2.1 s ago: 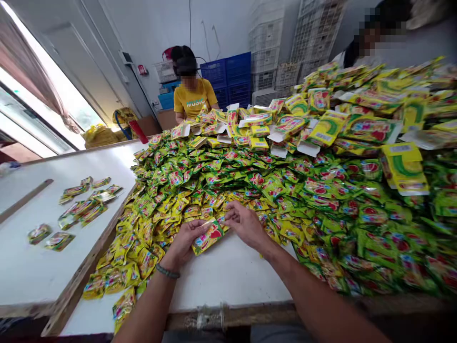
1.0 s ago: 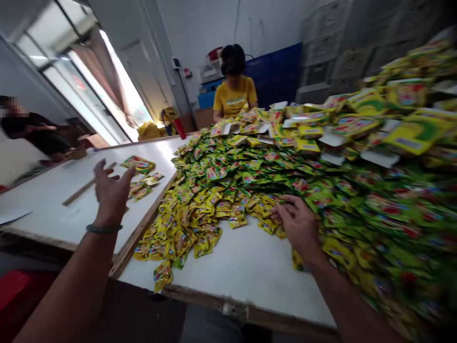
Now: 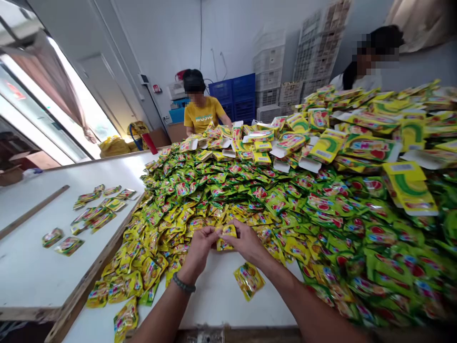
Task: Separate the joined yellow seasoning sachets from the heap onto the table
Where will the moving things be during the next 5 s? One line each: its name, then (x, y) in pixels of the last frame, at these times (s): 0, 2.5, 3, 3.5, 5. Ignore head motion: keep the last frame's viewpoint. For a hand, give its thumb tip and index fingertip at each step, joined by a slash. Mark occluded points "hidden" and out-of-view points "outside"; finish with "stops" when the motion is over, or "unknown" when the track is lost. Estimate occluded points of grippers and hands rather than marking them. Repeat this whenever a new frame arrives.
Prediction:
yellow-green printed carton: hidden hidden hidden (201, 141) (216, 236)
small stack of seasoning sachets: (226, 237) hidden (231, 230) hidden (240, 222)
left hand: (223, 228)/(220, 240) (222, 231)/(220, 227) (214, 187)/(212, 189) (201, 152)/(199, 154) (217, 243)/(219, 234)

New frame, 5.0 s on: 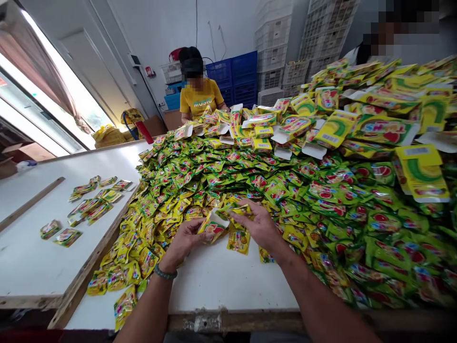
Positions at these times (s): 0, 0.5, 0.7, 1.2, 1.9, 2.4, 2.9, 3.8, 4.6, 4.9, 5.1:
yellow-green printed carton: (213, 227) (214, 239) (212, 240) (212, 241) (217, 238) (216, 240) (212, 240) (212, 235) (210, 234) (210, 238) (199, 246)
small stack of seasoning sachets: (238, 212) (235, 217) (233, 222) (233, 222) (236, 215) (230, 219) hidden hidden hidden hidden hidden
left hand: (213, 234)/(216, 224) (216, 234)/(218, 227) (216, 233)/(217, 226) (217, 234)/(217, 226) (220, 233)/(223, 226) (220, 234)/(224, 225) (218, 235)/(221, 225) (215, 231)/(217, 223) (215, 229)/(217, 223) (213, 234)/(213, 230) (199, 237)/(199, 236)
right hand: (234, 214)/(235, 208) (232, 220)/(237, 222) (230, 224)/(235, 224) (231, 226)/(233, 226) (231, 210)/(231, 207) (224, 217)/(233, 222) (227, 229)/(234, 233) (224, 218)/(226, 223) (215, 226)/(216, 232) (212, 232)/(217, 241) (209, 239)/(209, 245)

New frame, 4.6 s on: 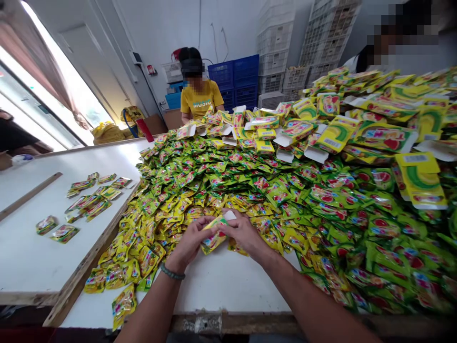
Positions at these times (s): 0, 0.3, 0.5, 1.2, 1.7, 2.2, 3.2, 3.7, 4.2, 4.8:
yellow-green printed carton: (216, 234) (215, 239) (205, 246) hidden hidden hidden hidden hidden hidden hidden
yellow-green printed carton: hidden hidden hidden (190, 132) (190, 132) (190, 132) (188, 130) (195, 123) (226, 222) (224, 231)
small stack of seasoning sachets: hidden hidden hidden hidden (223, 229) (227, 230) hidden hidden (240, 207) (235, 210)
left hand: (221, 230)/(222, 224) (219, 235)/(218, 231) (205, 237)/(204, 236) (154, 201)/(151, 205) (222, 223)/(220, 228) (224, 228)/(223, 230) (184, 140)/(186, 119) (203, 134)/(194, 125) (228, 236)/(227, 225) (233, 238)/(230, 229)
right hand: (221, 227)/(221, 233) (217, 233)/(221, 242) (215, 239)/(214, 246) (235, 218)/(237, 225) (236, 251)/(239, 243) (228, 226)/(235, 230) unknown

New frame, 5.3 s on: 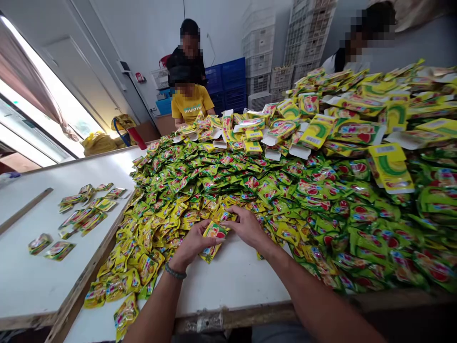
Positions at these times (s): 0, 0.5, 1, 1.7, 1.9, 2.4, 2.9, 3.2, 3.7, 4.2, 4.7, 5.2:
yellow-green printed carton: (213, 239) (215, 238) (215, 233) (116, 234) (82, 234) stops
small stack of seasoning sachets: hidden hidden hidden hidden hidden (232, 210) (224, 223) (237, 205) (234, 209) (223, 223) (220, 222) (218, 223)
green seasoning sachet: hidden hidden hidden hidden hidden hidden hidden (206, 183) (194, 183) (204, 224) (202, 222) hidden
left hand: (224, 242)/(220, 232) (224, 240)/(221, 231) (219, 231)/(221, 227) (94, 185)/(73, 184) (197, 216)/(193, 218) (205, 222)/(204, 216) (206, 219)/(207, 218) (210, 194)/(209, 183) (193, 182)/(191, 191) (211, 224)/(207, 217) (210, 219)/(209, 217) (212, 221)/(212, 219)
right hand: (222, 221)/(222, 214) (221, 222)/(222, 232) (220, 222)/(221, 227) (243, 205)/(232, 201) (248, 195)/(244, 193) (229, 210)/(229, 202) (224, 223)/(222, 218) (238, 202)/(238, 199) (232, 208)/(232, 203) (220, 221)/(220, 217) stops

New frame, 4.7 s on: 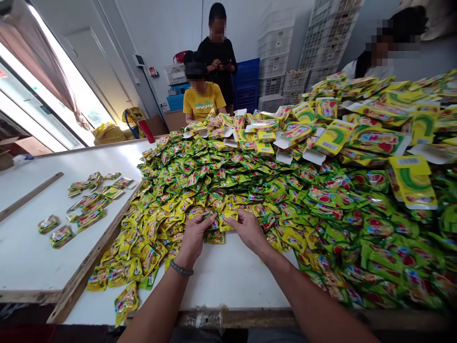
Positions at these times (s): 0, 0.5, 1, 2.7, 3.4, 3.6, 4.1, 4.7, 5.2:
yellow-green printed carton: hidden hidden hidden (223, 131) (213, 223) (213, 226) (215, 233) stops
small stack of seasoning sachets: (226, 220) (224, 221) (223, 223) hidden (238, 210) (235, 212) (235, 216) (232, 214) hidden
left hand: (217, 216)/(215, 214) (219, 218)/(218, 216) (220, 220)/(216, 221) (223, 138)/(218, 133) (213, 219)/(214, 217) (212, 221)/(212, 221) (219, 226)/(217, 221) stops

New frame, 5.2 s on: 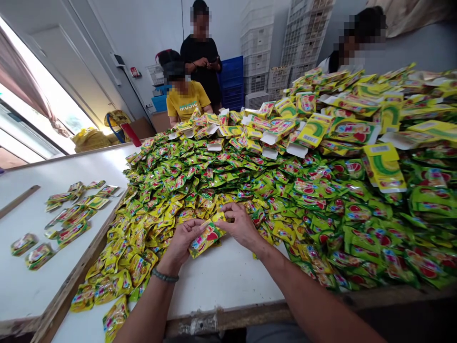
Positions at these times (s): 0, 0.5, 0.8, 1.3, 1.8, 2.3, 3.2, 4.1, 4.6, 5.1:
yellow-green printed carton: (206, 237) (206, 235) (204, 233) (208, 234) (17, 180) hidden hidden hidden hidden hidden
small stack of seasoning sachets: hidden hidden hidden hidden hidden (210, 231) (214, 229) (216, 222) (221, 217) (225, 212)
left hand: (207, 228)/(208, 225) (206, 223)/(206, 221) (204, 221)/(203, 220) (210, 231)/(212, 226) (67, 183)/(18, 174) (215, 235)/(207, 223) (206, 222)/(203, 222) (212, 222)/(206, 219) (209, 136)/(214, 111) (201, 126)/(206, 115)
right hand: (216, 221)/(224, 227) (215, 217)/(212, 222) (214, 219)/(211, 224) (210, 223)/(211, 234) (234, 200)/(232, 201) (228, 212)/(223, 208) (213, 221)/(213, 213) (217, 218)/(218, 204) unknown

